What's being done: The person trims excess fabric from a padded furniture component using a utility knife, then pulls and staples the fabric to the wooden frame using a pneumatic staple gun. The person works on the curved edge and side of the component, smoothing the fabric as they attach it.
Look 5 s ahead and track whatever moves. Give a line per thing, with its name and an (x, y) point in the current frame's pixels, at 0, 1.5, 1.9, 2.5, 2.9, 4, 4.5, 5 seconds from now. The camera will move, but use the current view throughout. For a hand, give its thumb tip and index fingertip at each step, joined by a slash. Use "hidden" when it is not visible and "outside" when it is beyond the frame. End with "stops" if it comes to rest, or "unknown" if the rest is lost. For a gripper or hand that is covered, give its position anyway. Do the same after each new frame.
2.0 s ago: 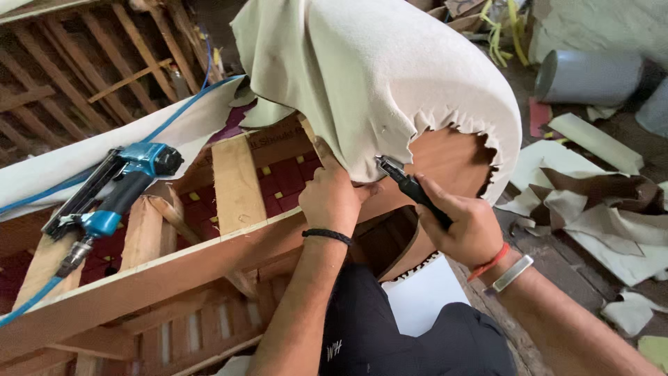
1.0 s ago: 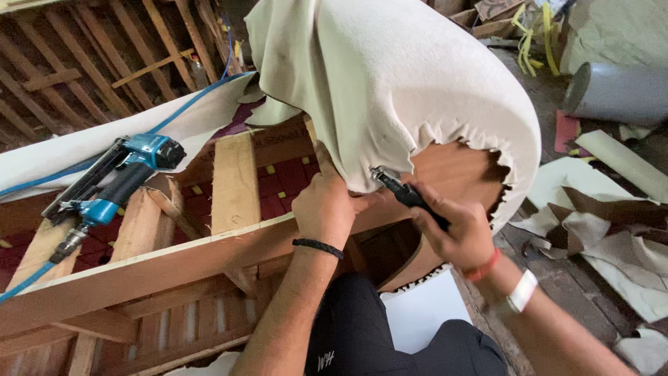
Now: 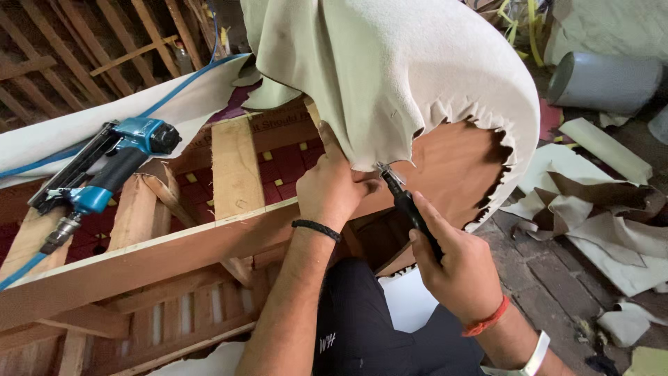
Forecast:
black-handled staple remover pliers: (407, 206) (408, 196) (405, 188) (401, 191) (413, 206) (414, 177) (412, 173) (418, 170)
cream upholstery fabric: (395, 63) (395, 65) (398, 71) (397, 64) (408, 55) (408, 55) (415, 53) (411, 51)
left hand: (381, 185)/(317, 125) (371, 183)/(328, 178) (372, 186)/(329, 179) (373, 192)/(325, 186) (350, 189)/(305, 147) (361, 21)/(376, 22) (379, 35)/(408, 29) (382, 33)/(410, 31)
right hand: (412, 234)/(416, 190) (416, 218)/(416, 184) (416, 204)/(413, 173) (421, 210)/(413, 176) (422, 217)/(413, 190) (424, 204)/(416, 166) (424, 201)/(414, 165) (431, 194)/(421, 165)

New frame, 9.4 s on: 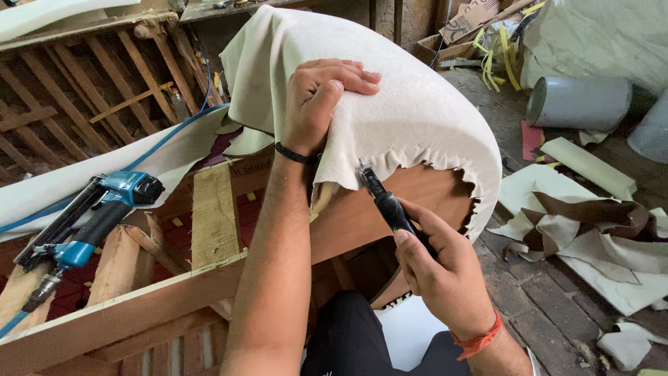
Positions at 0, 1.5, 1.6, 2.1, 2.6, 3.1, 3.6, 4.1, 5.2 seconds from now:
black-handled staple remover pliers: (390, 210) (377, 207) (375, 206) (379, 203) (424, 202) (383, 224) (390, 217) (389, 214) (377, 210)
left hand: (338, 87)/(369, 87) (331, 94)/(357, 105) (331, 92)/(357, 102) (334, 89)/(360, 101) (329, 92)/(356, 102) (327, 90)/(354, 99) (326, 86)/(356, 96) (328, 89)/(354, 101) (323, 94)/(349, 105)
right hand: (401, 234)/(392, 202) (383, 232)/(379, 199) (383, 224)/(387, 189) (382, 220)/(381, 191) (425, 221)/(415, 187) (394, 255)/(391, 213) (403, 242)/(395, 207) (394, 241)/(401, 204) (383, 226)/(388, 196)

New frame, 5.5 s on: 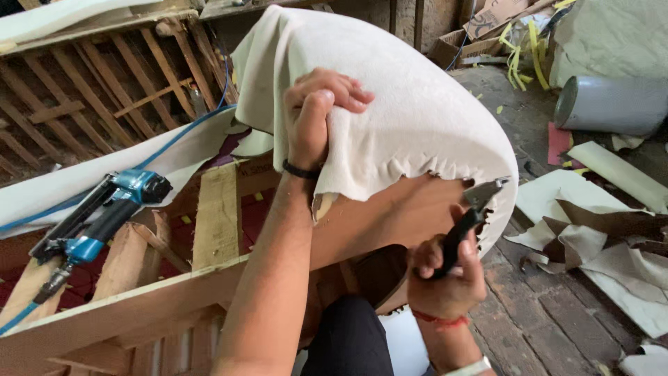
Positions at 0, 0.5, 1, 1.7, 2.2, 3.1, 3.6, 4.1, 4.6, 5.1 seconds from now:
black-handled staple remover pliers: (463, 223) (404, 217) (409, 214) (399, 212) (402, 202) (411, 213) (415, 212) (417, 211) (417, 208) (411, 206)
left hand: (324, 97)/(353, 108) (324, 95)/(355, 105) (328, 88)/(350, 109) (321, 97)/(343, 118) (323, 95)/(348, 115) (319, 98)/(346, 113) (317, 95)/(344, 111) (319, 94)/(346, 109) (319, 93)/(346, 109) (319, 94)/(341, 115)
right hand: (455, 247)/(444, 208) (413, 253)/(418, 209) (415, 247)/(419, 201) (408, 239)/(408, 204) (410, 222)/(407, 190) (421, 243)/(426, 200) (419, 238)/(425, 198) (420, 236)/(426, 193) (424, 237)/(430, 193) (417, 236)/(425, 195)

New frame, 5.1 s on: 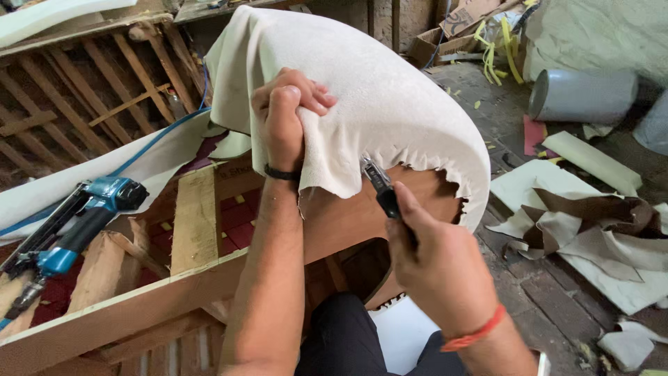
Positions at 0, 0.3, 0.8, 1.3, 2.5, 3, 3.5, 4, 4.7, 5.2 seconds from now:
black-handled staple remover pliers: (386, 198) (383, 199) (387, 201) (383, 199) (406, 189) (396, 178) (400, 178) (408, 163) (394, 157) (391, 149)
cream upholstery fabric: (353, 98) (352, 97) (352, 97) (352, 96) (351, 96) (353, 96) (351, 95) (347, 90) (337, 91) (335, 92)
left hand: (289, 92)/(313, 112) (291, 96)/(312, 116) (292, 94)/(312, 114) (295, 95)/(315, 115) (292, 93)/(328, 90) (295, 91)/(329, 97) (305, 95)/(331, 117) (295, 101)/(320, 119) (279, 103)/(303, 121) (281, 107)/(305, 123)
right hand: (393, 227)/(400, 188) (392, 210)/(389, 182) (395, 223)/(394, 191) (382, 211)/(386, 178) (414, 225)/(406, 170) (406, 232)/(401, 169) (411, 239)/(403, 178) (445, 198)/(415, 156) (437, 181)/(408, 148) (439, 176)/(400, 145)

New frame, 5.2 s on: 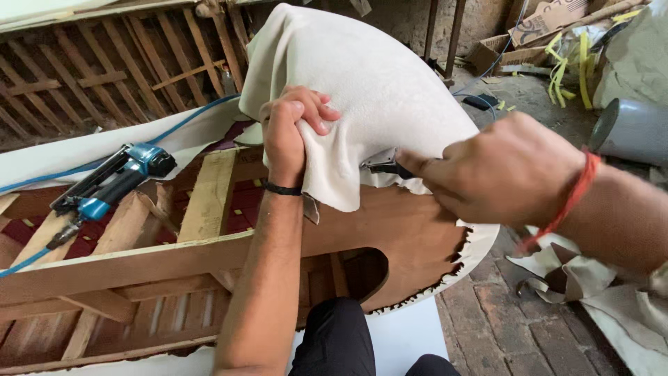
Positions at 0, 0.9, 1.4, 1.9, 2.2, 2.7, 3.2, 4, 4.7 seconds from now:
black-handled staple remover pliers: (399, 165) (447, 226) (458, 253) (476, 242) (580, 249) (577, 91) (561, 5) outside outside
cream upholstery fabric: (359, 98) (369, 103) (372, 107) (360, 115) (363, 118) (360, 117) (360, 117) (360, 117) hidden
left hand: (296, 109)/(318, 126) (301, 102)/(325, 122) (315, 99)/(336, 122) (310, 153)/(328, 171) (322, 171)/(342, 191) (307, 205)/(318, 207) (330, 125)/(338, 122) (398, 55)/(400, 54) (376, 3)/(379, 5)
right hand: (440, 202)/(410, 163) (438, 245)/(444, 209) (432, 269)/(444, 256) (444, 262)/(457, 253) (548, 283)/(559, 283) (586, 118)/(571, 134) (568, 15)/(558, 23) outside outside

